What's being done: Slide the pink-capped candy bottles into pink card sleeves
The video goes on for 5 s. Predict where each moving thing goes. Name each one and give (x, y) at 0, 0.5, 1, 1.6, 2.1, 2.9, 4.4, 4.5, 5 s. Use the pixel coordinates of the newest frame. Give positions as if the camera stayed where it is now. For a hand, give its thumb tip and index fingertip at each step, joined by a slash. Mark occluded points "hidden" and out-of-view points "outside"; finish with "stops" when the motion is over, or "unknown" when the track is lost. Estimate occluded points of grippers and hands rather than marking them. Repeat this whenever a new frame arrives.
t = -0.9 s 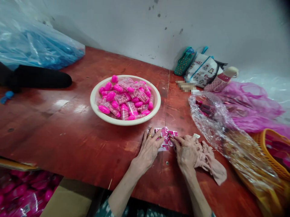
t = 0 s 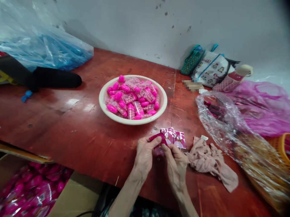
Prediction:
pink printed card sleeve: (157, 143) (149, 145) (141, 146) (119, 141) (107, 136) (116, 139) (124, 140) (125, 140) (126, 138)
pink-capped candy bottle: (139, 117) (139, 117) (139, 117) (139, 117) (144, 102) (135, 144) (139, 151) stops
left hand: (164, 138)/(163, 138) (152, 140)/(150, 140) (143, 147)/(142, 145) (110, 134)/(111, 134) (94, 135)/(96, 134) (108, 138)/(109, 136) (132, 143)/(136, 138) (131, 142)/(137, 139) (135, 144)/(138, 138)
right hand: (164, 146)/(163, 153) (156, 147)/(154, 154) (148, 147)/(146, 156) (147, 116)/(146, 115) (142, 107)/(143, 108) (133, 143)/(132, 144) (135, 155)/(133, 154) (135, 155)/(134, 151) (138, 157)/(136, 145)

